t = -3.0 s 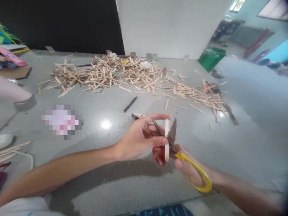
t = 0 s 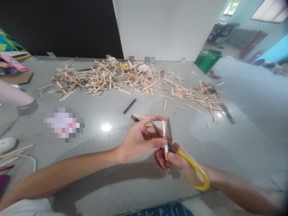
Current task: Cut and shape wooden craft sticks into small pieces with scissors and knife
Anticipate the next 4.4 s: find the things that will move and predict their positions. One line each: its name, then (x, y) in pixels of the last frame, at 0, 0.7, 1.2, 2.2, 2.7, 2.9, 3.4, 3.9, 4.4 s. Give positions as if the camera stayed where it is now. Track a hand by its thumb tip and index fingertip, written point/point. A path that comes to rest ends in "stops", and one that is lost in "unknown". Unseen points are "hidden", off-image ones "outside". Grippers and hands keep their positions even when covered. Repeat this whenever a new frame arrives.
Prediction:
scissors with red and yellow handles: (171, 149) (171, 144) (176, 149) (171, 147) (171, 146) (171, 146) (166, 146) stops
wooden craft stick: (165, 139) (164, 128) (149, 110) (151, 113) (151, 113) (151, 113) (145, 116) stops
left hand: (170, 142)/(167, 120) (169, 136)/(162, 147) (153, 119)/(153, 111) (148, 122)/(154, 116) (149, 123)/(154, 117) (149, 123)/(153, 118) (149, 113)/(148, 121) (149, 111)/(149, 122) (147, 116)/(142, 128)
right hand: (166, 155)/(165, 168) (168, 148)/(164, 156) (181, 156)/(174, 170) (175, 153)/(175, 172) (166, 151)/(176, 168) (163, 149)/(176, 167) (158, 157)/(178, 165) (159, 152)/(178, 160) (156, 155)/(178, 167)

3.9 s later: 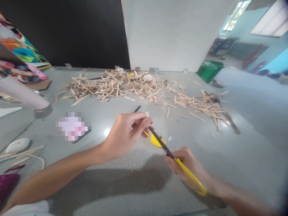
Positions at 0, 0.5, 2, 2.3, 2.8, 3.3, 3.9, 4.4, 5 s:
left hand: (153, 118)/(153, 129) (152, 123)/(146, 134) (153, 120)/(151, 132) (153, 120)/(150, 132) (152, 122)/(143, 137) (152, 120)/(144, 134) (154, 116)/(150, 130) (156, 116)/(153, 128) (153, 117)/(152, 127)
right hand: (162, 160)/(181, 169) (159, 162)/(182, 177) (161, 157)/(176, 175) (162, 155)/(177, 174) (158, 159)/(183, 184) (162, 154)/(181, 179) (162, 155)/(178, 178) stops

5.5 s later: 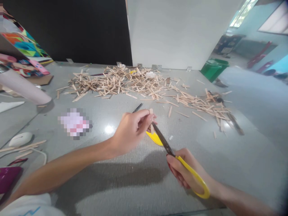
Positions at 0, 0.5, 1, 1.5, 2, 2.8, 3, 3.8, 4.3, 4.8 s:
scissors with red and yellow handles: (171, 152) (170, 152) (170, 152) (170, 151) (171, 147) (172, 149) (174, 148) (175, 148) (174, 150) (173, 150)
left hand: (155, 115)/(154, 124) (155, 115)/(154, 124) (155, 115)/(155, 124) (155, 117)/(152, 129) (155, 123)/(153, 127) (150, 124)/(153, 131) (150, 122)/(155, 130) (149, 118)/(149, 128) (150, 118)/(152, 126) (152, 116)/(149, 127)
right hand: (161, 157)/(178, 176) (161, 156)/(176, 172) (161, 155)/(176, 172) (163, 153)/(180, 175) (168, 148)/(185, 172) (170, 152)/(187, 174) (175, 148)/(191, 174) (182, 139)/(190, 175) (180, 142)/(189, 177) (177, 147)/(185, 179)

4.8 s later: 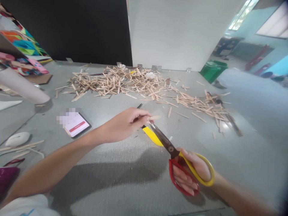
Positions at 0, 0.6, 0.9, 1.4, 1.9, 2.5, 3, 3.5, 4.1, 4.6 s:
left hand: (152, 117)/(149, 128) (150, 110)/(147, 125) (150, 118)/(153, 123) (155, 129)/(158, 127) (155, 125)/(153, 122) (150, 123)/(153, 121) (150, 126)/(154, 124) (155, 127)/(154, 125) (154, 128)/(155, 126) (158, 116)/(155, 127)
right hand: (177, 147)/(185, 180) (180, 150)/(182, 183) (181, 149)/(180, 179) (176, 156)/(179, 181) (172, 155)/(180, 179) (170, 156)/(181, 178) (166, 155)/(181, 177) (165, 156)/(177, 176) (166, 155)/(176, 178) (160, 162)/(179, 178)

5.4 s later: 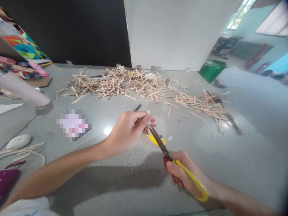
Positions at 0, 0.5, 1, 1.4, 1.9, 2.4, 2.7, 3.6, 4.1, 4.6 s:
left hand: (156, 114)/(155, 125) (156, 114)/(155, 125) (156, 116)/(156, 128) (156, 117)/(156, 129) (154, 119)/(151, 132) (152, 130)/(155, 133) (148, 132)/(152, 138) (145, 128)/(148, 130) (149, 128)/(150, 128) (155, 129)/(152, 126)
right hand: (162, 162)/(175, 176) (161, 160)/(177, 178) (161, 159)/(179, 177) (160, 160)/(179, 177) (162, 158)/(181, 184) (166, 159)/(181, 178) (165, 158)/(182, 179) (162, 155)/(179, 165) (165, 156)/(179, 174) (162, 157)/(178, 177)

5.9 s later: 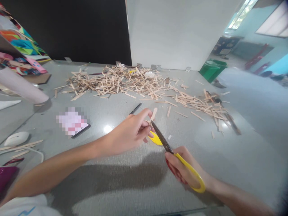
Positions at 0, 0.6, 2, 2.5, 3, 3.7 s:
right hand: (162, 152)/(177, 174) (164, 151)/(183, 178) (162, 154)/(176, 176) (164, 152)/(181, 176) (164, 152)/(179, 172) (167, 152)/(182, 173)

